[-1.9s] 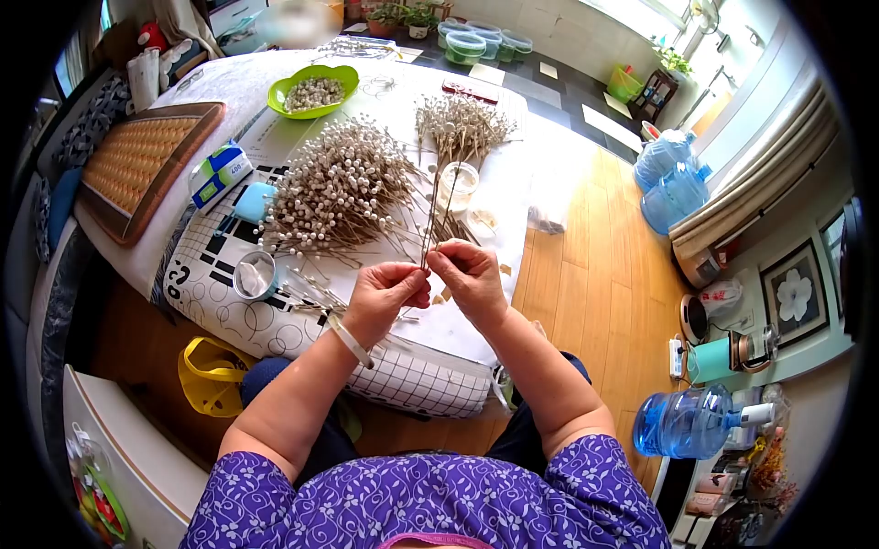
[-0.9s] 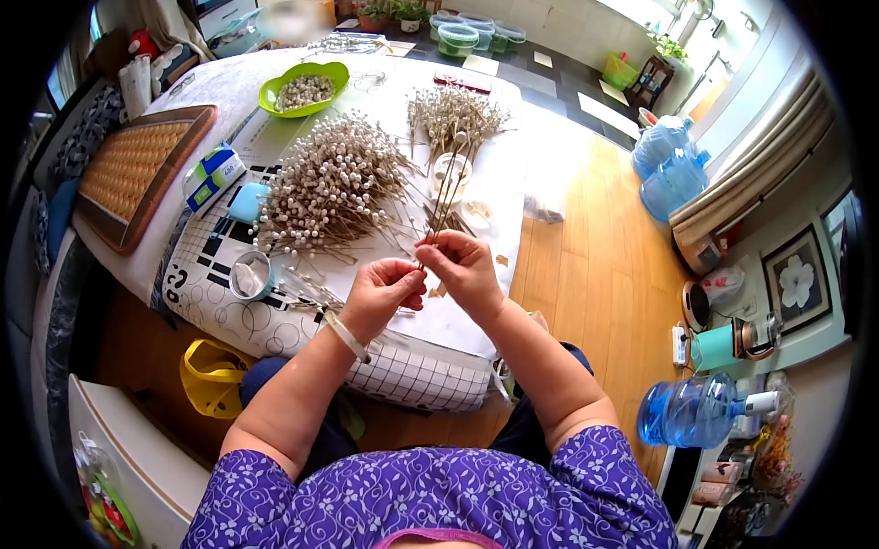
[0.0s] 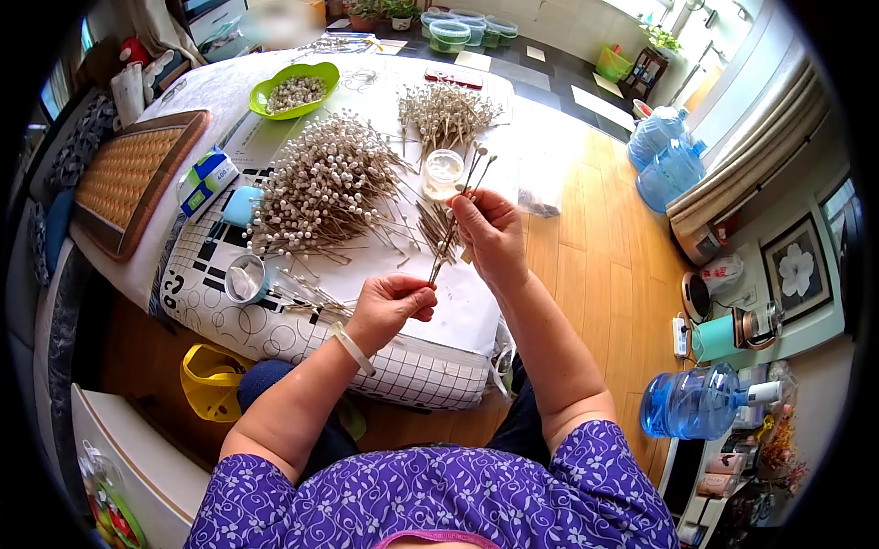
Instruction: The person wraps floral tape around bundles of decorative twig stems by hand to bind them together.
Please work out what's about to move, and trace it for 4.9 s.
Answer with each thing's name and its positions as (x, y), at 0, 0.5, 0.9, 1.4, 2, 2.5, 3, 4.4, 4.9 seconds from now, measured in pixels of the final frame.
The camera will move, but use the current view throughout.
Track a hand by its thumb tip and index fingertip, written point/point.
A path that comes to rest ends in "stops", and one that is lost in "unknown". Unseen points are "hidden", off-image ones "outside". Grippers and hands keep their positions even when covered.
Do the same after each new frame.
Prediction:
bundle of brown twigs with white buds: (452, 226) (451, 223) (451, 226) (373, 181) (380, 180) (383, 183) hidden (388, 201) (372, 189)
left hand: (430, 293)/(435, 289) (428, 291)/(432, 289) (428, 293)/(431, 294) (370, 248)/(378, 250) (378, 251)/(384, 254) (385, 249)/(390, 250) unknown
right hand: (460, 202)/(452, 200) (462, 201)/(451, 194) (451, 201)/(449, 204) (471, 223)/(473, 223) (476, 213)/(480, 211) (440, 253)/(440, 251) (461, 153)/(457, 155) (436, 259)/(433, 260) (407, 277)/(407, 276)

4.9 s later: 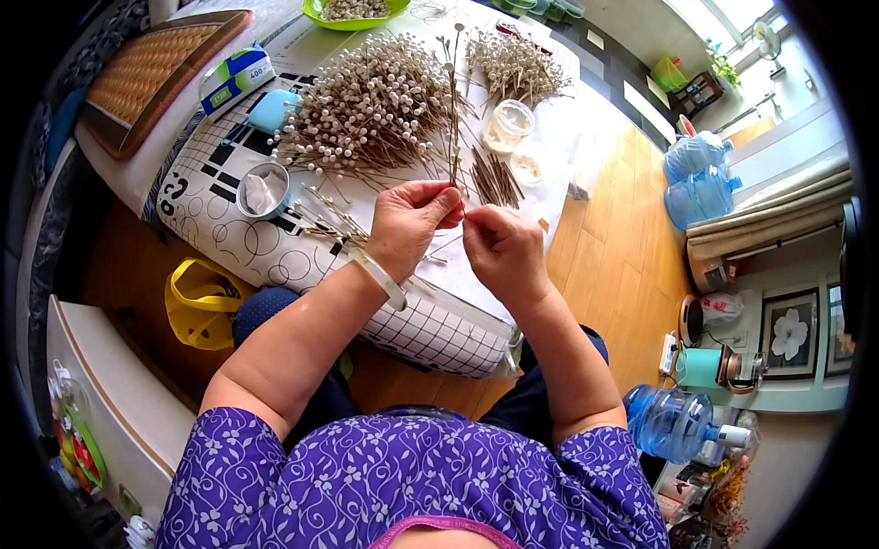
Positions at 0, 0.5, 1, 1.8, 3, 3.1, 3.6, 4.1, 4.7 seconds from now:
bundle of brown twigs with white buds: (453, 117) (456, 114) (505, 146) (522, 157) (510, 163) (506, 162) (473, 163) (499, 173) (500, 174)
long strip of brown floral tape: hidden hidden hidden hidden hidden hidden hidden (503, 332) (524, 324)
short scrap of brown floral tape: hidden hidden (507, 244) (504, 250) (556, 232) (571, 225) hidden hidden hidden
left hand: (456, 192)/(461, 191) (451, 189)/(454, 189) (474, 216)/(479, 216) (474, 222)/(479, 228) (472, 220)/(473, 225) (472, 219)/(472, 224) (453, 206)/(457, 208) (470, 224)/(475, 225) (473, 227)/(481, 231)
right hand: (471, 225)/(473, 225) (457, 232)/(464, 228) (491, 189)/(480, 185) (491, 202)/(485, 207) (624, 209)/(554, 193) (635, 206)/(573, 188) (594, 161)/(608, 152) (499, 347)/(493, 343) (500, 330)/(498, 329)

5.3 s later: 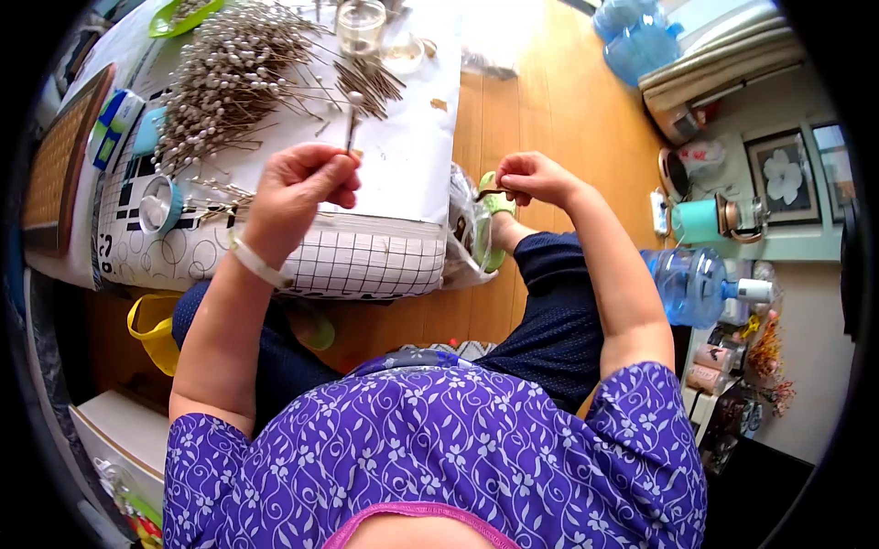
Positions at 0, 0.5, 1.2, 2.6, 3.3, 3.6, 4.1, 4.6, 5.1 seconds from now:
bundle of brown twigs with white buds: (354, 103) (382, 77) (391, 77) (397, 79) (386, 66) (384, 62) (398, 61) (383, 56) (386, 64)
long strip of brown floral tape: (489, 194) (401, 180) (385, 170) (371, 169) (354, 139) (352, 137) (354, 136) (350, 135) (346, 135)
left hand: (344, 160)/(355, 161) (363, 185)/(375, 188) (368, 176)/(384, 170) (361, 166)/(369, 175) (352, 153)/(359, 161) (351, 151)/(355, 140) (346, 154)/(348, 135) (342, 151)/(351, 160) (345, 148)/(347, 154)
right hand: (500, 184)/(500, 185) (440, 187)/(422, 176) (401, 170)/(390, 163) (380, 165)/(384, 170) (365, 138)/(356, 141) (362, 139)/(358, 141) (361, 128)/(354, 134) (357, 131)/(352, 138) (352, 134)/(349, 139)

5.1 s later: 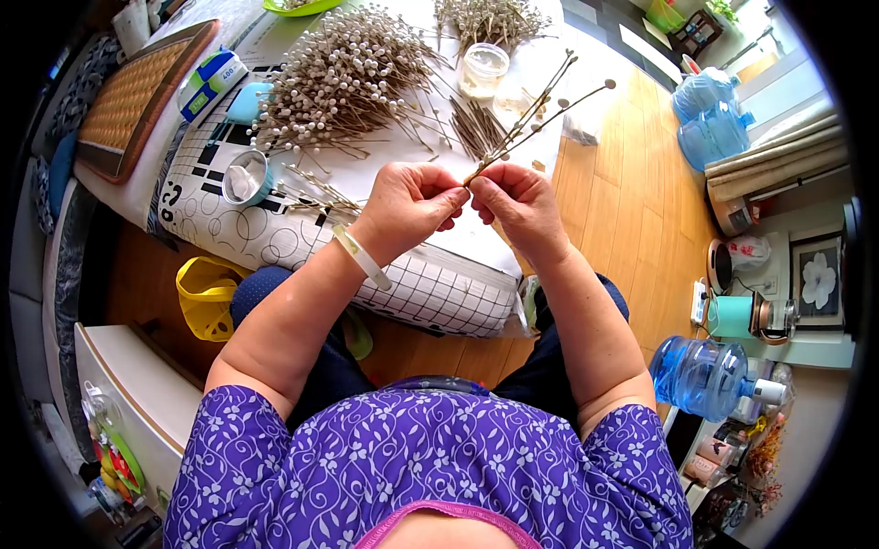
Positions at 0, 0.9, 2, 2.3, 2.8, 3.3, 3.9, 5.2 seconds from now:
bundle of brown twigs with white buds: (522, 128) (515, 122) (507, 132) (512, 115) (498, 122) (459, 118) (484, 124) (465, 114)
long strip of brown floral tape: (471, 181) (502, 230) (503, 228) (501, 230) hidden hidden hidden hidden
right hand: (477, 182)/(472, 185) (477, 181)/(474, 189) (476, 183)/(472, 187) (476, 182)/(474, 191) (471, 192)/(470, 199) (455, 204)/(465, 210) (466, 207)/(467, 212) (456, 208)/(457, 212)

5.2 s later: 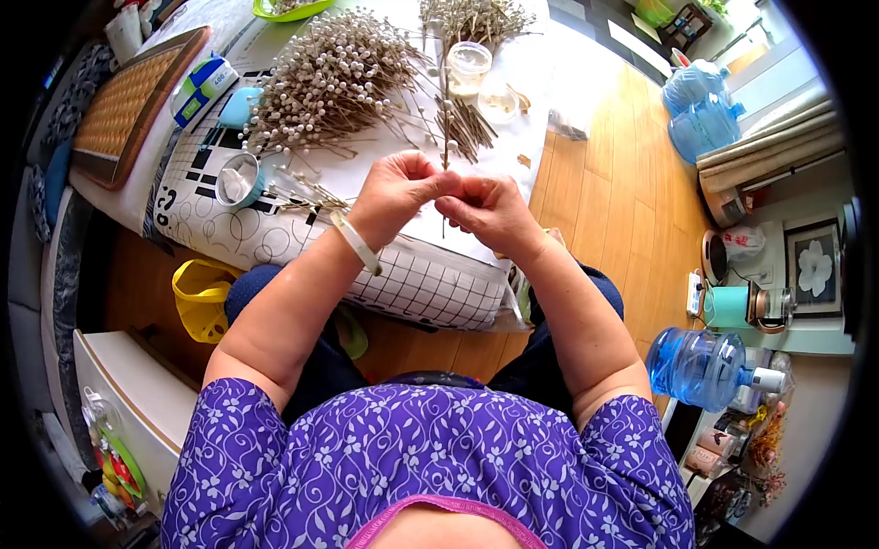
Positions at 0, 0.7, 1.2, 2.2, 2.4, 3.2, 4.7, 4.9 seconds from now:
bundle of brown twigs with white buds: (446, 110) (439, 109) (444, 103) (442, 120) (490, 114) (538, 186) (586, 316) (579, 311)
left hand: (447, 173)/(441, 178) (443, 173)/(441, 174) (447, 167)/(443, 174) (440, 177)/(444, 177) (447, 191)/(451, 192) (467, 268)/(472, 267) (487, 354)/(492, 347) (484, 351)/(487, 347)
right hand: (440, 202)/(441, 205) (442, 197)/(442, 202) (440, 202)/(441, 208) (451, 196)/(449, 204) (465, 212)/(465, 223) (422, 128)/(427, 128) (340, 201)/(351, 193) (347, 193)/(355, 188)

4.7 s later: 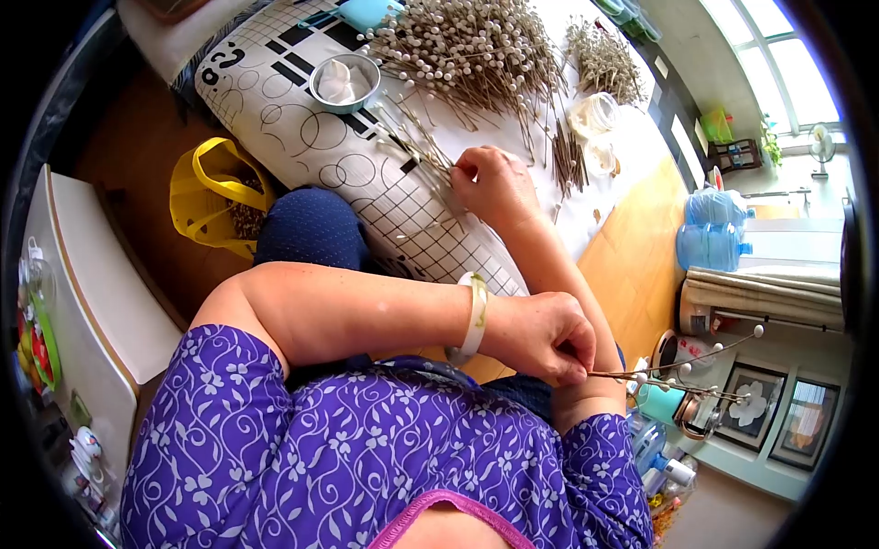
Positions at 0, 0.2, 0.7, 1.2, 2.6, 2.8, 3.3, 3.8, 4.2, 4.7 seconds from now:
bundle of brown twigs with white buds: (666, 376) (667, 372) (669, 366) (669, 369) (641, 382) (643, 380) (629, 376) (649, 267) (633, 306) (624, 316)
small sprig of white-budded twigs: hidden hidden (432, 165) (427, 162) (570, 216) (565, 218) (569, 213) (618, 200) (625, 214) (630, 234)
long strip of brown floral tape: hidden hidden hidden hidden hidden hidden hidden (569, 307) (561, 318) (554, 317)
left hand: (577, 380)/(579, 375) (579, 378)/(579, 375) (581, 374)/(581, 372) (579, 372)/(579, 369) (566, 378)/(565, 373) (566, 378)/(564, 372) (556, 360)/(561, 356) (577, 288)/(580, 285) (569, 293)/(573, 292) (560, 293)/(564, 293)
right hand: (456, 170)/(467, 168) (473, 168)/(478, 167) (470, 180)/(478, 187) (469, 185)/(477, 190) (563, 250)/(561, 259) (560, 250)/(561, 259) (563, 249)/(562, 257) (595, 246)/(591, 242) (617, 237)/(612, 232) (610, 248)/(604, 231)

